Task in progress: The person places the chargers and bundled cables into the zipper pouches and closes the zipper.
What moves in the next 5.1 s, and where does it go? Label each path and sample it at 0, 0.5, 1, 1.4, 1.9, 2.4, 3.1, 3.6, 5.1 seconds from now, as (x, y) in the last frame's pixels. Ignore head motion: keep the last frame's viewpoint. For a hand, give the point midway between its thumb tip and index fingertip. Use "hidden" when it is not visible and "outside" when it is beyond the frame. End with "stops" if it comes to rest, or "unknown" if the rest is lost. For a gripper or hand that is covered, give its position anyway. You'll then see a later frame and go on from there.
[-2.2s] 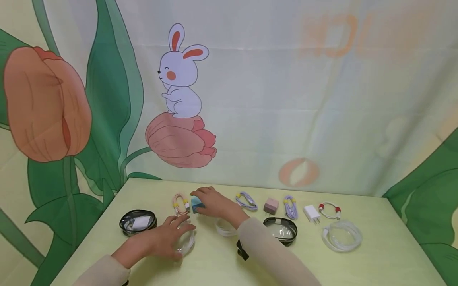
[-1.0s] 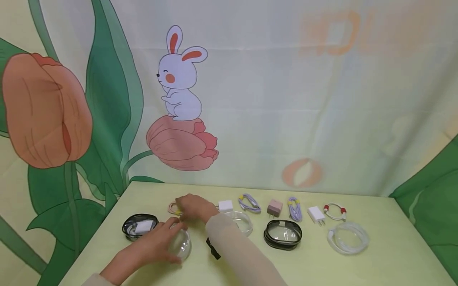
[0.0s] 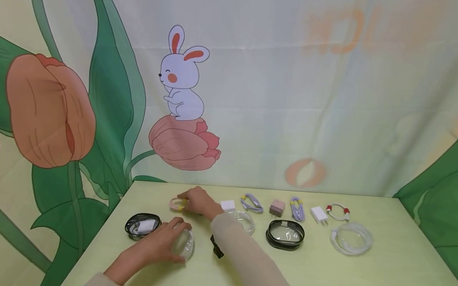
pink bundled cable: (177, 205) (181, 199) (184, 200) (189, 205) (192, 224) hidden hidden (187, 230) (191, 233)
clear pouch with white zipper: (182, 245) (186, 236) stops
left hand: (188, 234) (189, 222) (192, 219) (190, 219) (186, 218) (186, 221) (187, 221) (183, 219) (188, 219)
right hand: (181, 196) (182, 193) (186, 194) (187, 196) (188, 212) (191, 215) (187, 214) (186, 219) (200, 199)

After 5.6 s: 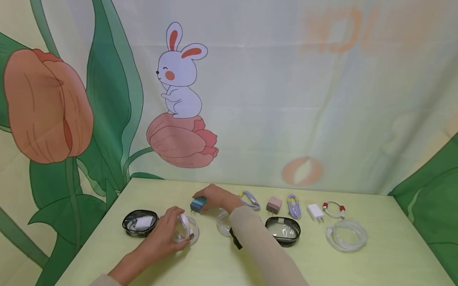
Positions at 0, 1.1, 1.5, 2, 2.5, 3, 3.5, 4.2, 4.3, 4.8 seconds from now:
blue charger: (198, 203) (199, 204) (200, 204) (196, 210) (188, 222) (186, 225) (185, 226) (185, 229) (185, 227) (189, 228)
right hand: (196, 199) (197, 200) (197, 199) (193, 205) (186, 216) (186, 215) (190, 214) (193, 208) (196, 206) (198, 198)

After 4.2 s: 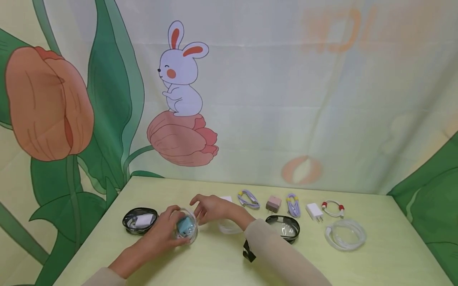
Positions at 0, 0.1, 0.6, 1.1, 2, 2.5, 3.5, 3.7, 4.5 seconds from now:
right hand: (193, 206) (196, 204) (198, 197) (197, 203) (197, 206) (203, 208) (202, 214) (202, 210) (200, 211)

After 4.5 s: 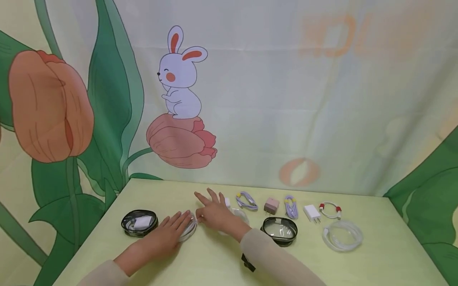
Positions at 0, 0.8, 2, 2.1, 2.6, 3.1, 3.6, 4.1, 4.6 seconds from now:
blue charger: hidden hidden (190, 229) (190, 229) (190, 228) (192, 224) (193, 220) (192, 220) (191, 215)
clear pouch with white zipper: (185, 227) (185, 225) (187, 231) (187, 231) (188, 230) (190, 226) (191, 223) (191, 221) (189, 218)
right hand: (199, 213) (194, 215) (197, 211) (198, 211) (201, 221) (202, 211) (201, 219) (196, 221) (191, 221)

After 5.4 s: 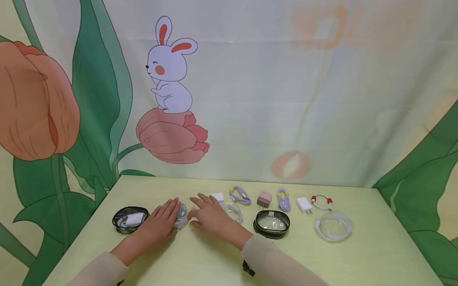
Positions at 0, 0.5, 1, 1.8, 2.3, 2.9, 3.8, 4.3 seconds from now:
clear pouch with white zipper: (228, 214) (228, 214) (227, 218) (222, 221) (222, 223) (221, 220) stops
left hand: (180, 208) (204, 208) (217, 211) (220, 212) (227, 209) (223, 209) stops
right hand: (190, 212) (220, 199) (233, 196) (236, 190) (233, 186) (233, 193) stops

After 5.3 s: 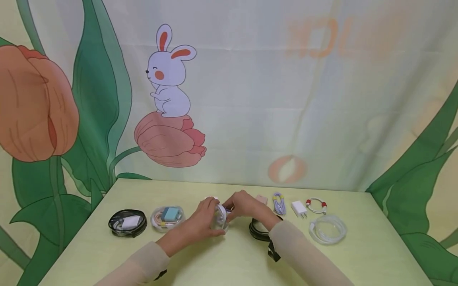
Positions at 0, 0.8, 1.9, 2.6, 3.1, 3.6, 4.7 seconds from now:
purple bundled cable with yellow ties: (225, 211) hidden hidden (219, 225) stops
white charger: (213, 199) (213, 199) (213, 199) (213, 199) (210, 201) (212, 201) (223, 203)
left hand: (218, 209) (215, 209) (212, 209) stops
right hand: (220, 208) (216, 205) (213, 214) (212, 194) (207, 197) (209, 196) (219, 199)

